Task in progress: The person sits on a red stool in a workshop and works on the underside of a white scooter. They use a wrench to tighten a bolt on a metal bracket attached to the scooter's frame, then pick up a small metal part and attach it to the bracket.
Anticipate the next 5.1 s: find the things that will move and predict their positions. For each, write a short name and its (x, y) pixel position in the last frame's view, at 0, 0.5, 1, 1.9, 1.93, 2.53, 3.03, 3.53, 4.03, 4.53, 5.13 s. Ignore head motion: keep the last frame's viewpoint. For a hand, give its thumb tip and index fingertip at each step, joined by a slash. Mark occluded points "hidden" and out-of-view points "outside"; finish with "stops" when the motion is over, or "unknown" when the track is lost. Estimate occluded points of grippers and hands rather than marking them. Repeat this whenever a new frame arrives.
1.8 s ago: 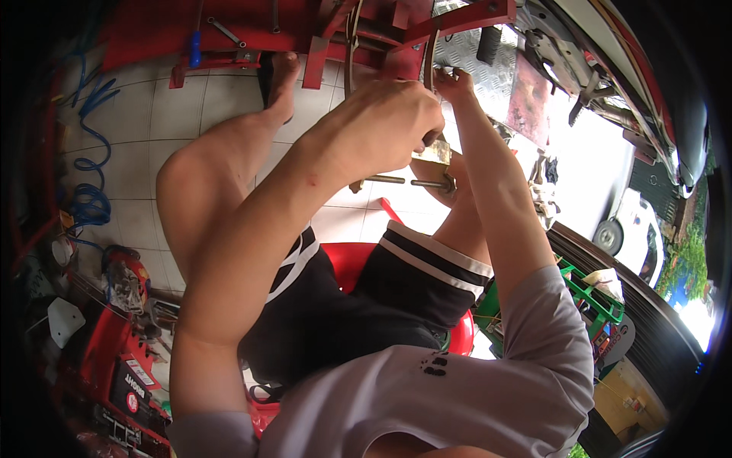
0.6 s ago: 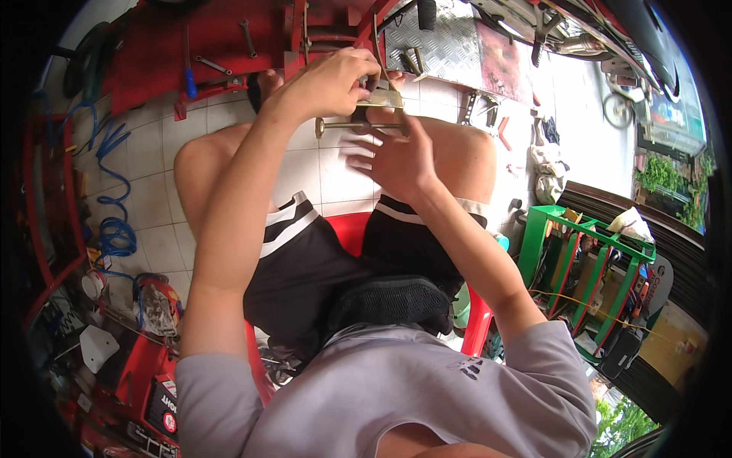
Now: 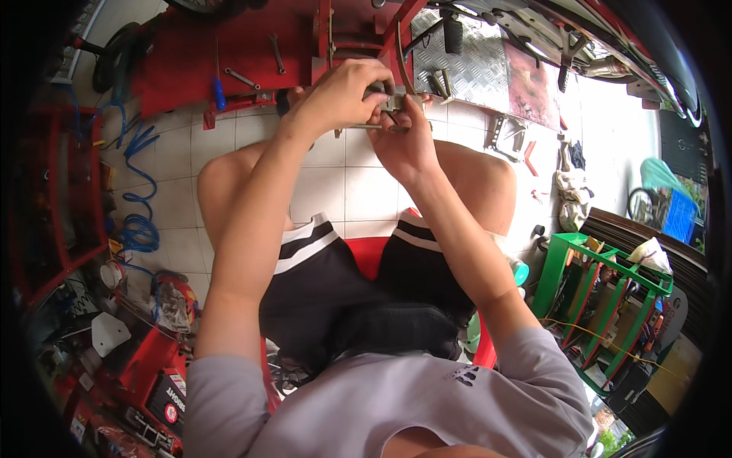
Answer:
right hand: (408, 95)/(390, 96) (398, 96)/(383, 103) stops

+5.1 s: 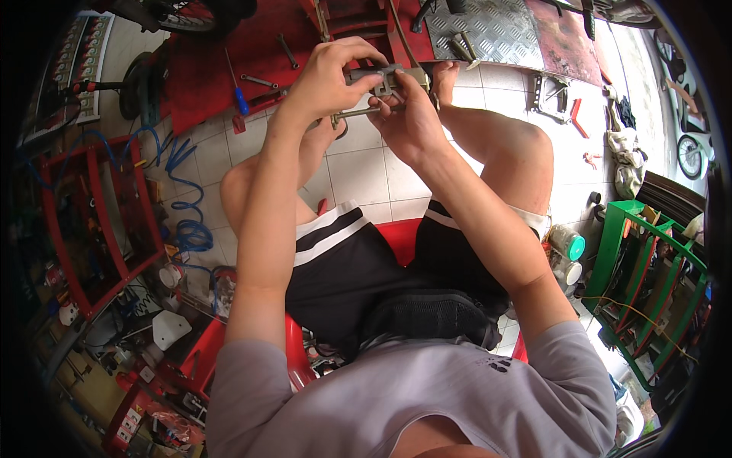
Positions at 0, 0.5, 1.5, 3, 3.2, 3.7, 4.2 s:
left hand: (376, 77)/(380, 65) (374, 77)/(381, 64) (379, 77)/(380, 64) (374, 62)/(375, 56) (369, 56)/(369, 51) (357, 38)/(367, 48) (379, 61)/(369, 60)

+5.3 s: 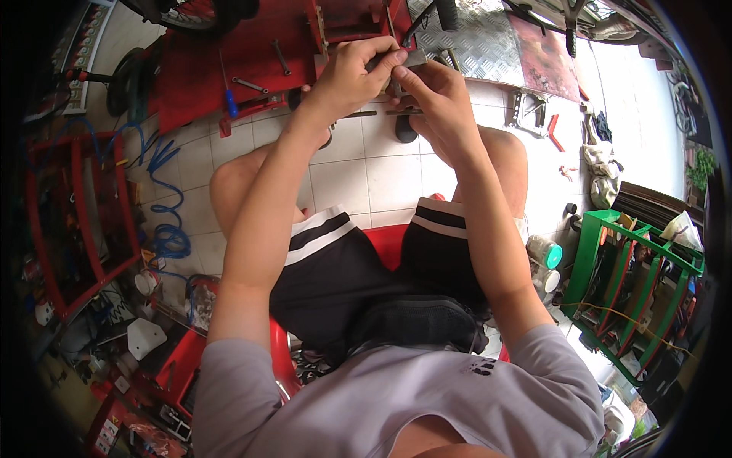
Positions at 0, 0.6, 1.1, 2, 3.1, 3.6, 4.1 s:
small gray metal bracket: (405, 64) (406, 59) (405, 75) (487, 57) hidden hidden hidden
left hand: (402, 52)/(392, 63) (374, 41)/(389, 45) (465, 133)/(462, 121) (382, 64)/(380, 59) (353, 59)/(353, 62) (305, 31)/(306, 34) (292, 41)/(292, 41)
right hand: (399, 69)/(392, 76) (410, 65)/(397, 64) (424, 75)/(405, 67) (483, 47)/(480, 50) (461, 69)/(460, 77) (489, 142)/(493, 139) (498, 125)/(506, 125)

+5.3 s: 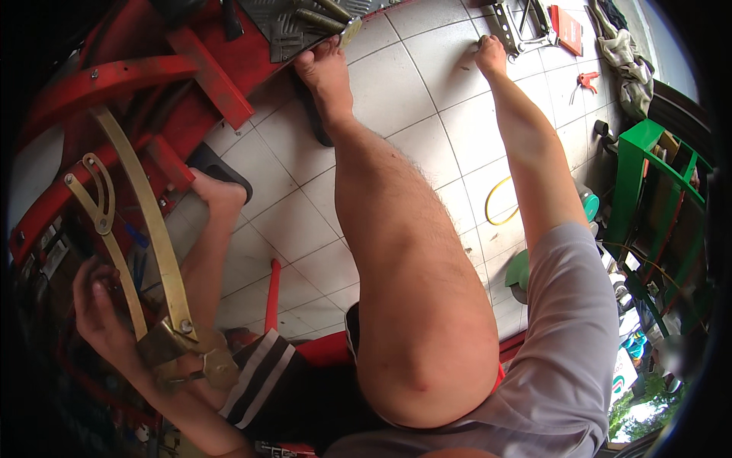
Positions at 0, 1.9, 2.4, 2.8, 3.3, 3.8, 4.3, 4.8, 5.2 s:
brass-colored metal clamp frame: (168, 341) (153, 332) (151, 338) (151, 333) (152, 368) (153, 322) (161, 319) (160, 325) (158, 333)
left hand: (94, 280)/(93, 257) (163, 300)/(167, 279) (159, 301)/(165, 282) (159, 304)/(165, 290) (151, 281)/(146, 257) (153, 299)/(149, 275) (143, 295)/(147, 276) (143, 295)/(149, 276) (142, 289)/(149, 270)
right hand: (481, 48)/(481, 46) (170, 310)/(149, 285) (169, 302)/(149, 294) (165, 287)/(156, 270) (111, 389)/(100, 356) (146, 276)/(150, 261) (149, 265)/(159, 257) (156, 287)/(154, 269) (149, 300)/(148, 290)

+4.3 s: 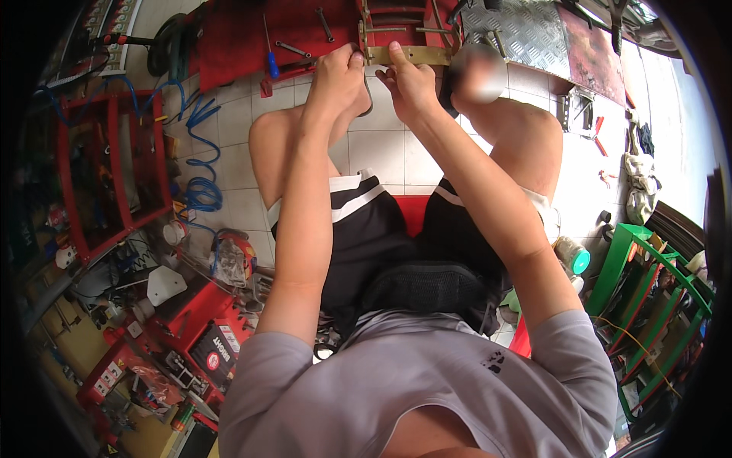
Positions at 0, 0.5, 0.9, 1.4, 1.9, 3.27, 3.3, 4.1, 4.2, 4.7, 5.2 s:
left hand: (359, 52)/(360, 53) (357, 52)/(360, 54) (358, 50)/(361, 53) (361, 54)/(357, 57) (358, 58)/(356, 57) (362, 35)/(375, 28) (362, 35)/(375, 28) (374, 60)/(376, 40) (372, 60)/(375, 39) (369, 59)/(369, 37) (376, 62)/(378, 63)
right hand: (391, 46)/(384, 53) (375, 57)/(372, 54) (377, 53)/(371, 53) (383, 57)/(376, 62) (379, 66)/(381, 56) (378, 62)/(377, 62) (379, 61)/(377, 63) (374, 57)/(371, 60) (373, 56)/(372, 61) (373, 56)/(371, 55) (410, 60)/(403, 61)

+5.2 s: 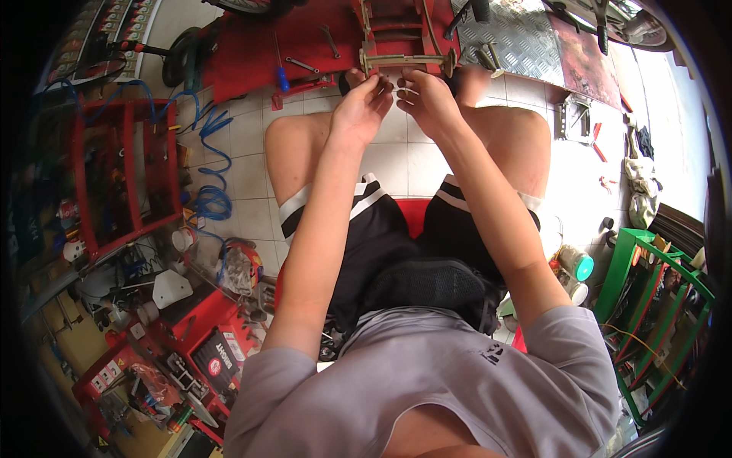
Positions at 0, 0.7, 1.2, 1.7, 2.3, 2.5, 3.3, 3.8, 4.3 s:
left hand: (375, 75)/(377, 76) (352, 62)/(355, 51) (338, 50)/(355, 62) (330, 54)/(352, 70) (323, 55)/(350, 72) (325, 55)/(348, 66) (318, 56)/(341, 67) (310, 54)/(332, 54) (311, 53)/(329, 48)
right hand: (405, 71)/(399, 73) (405, 59)/(407, 44) (413, 64)/(410, 46) (410, 63)/(407, 45) stops

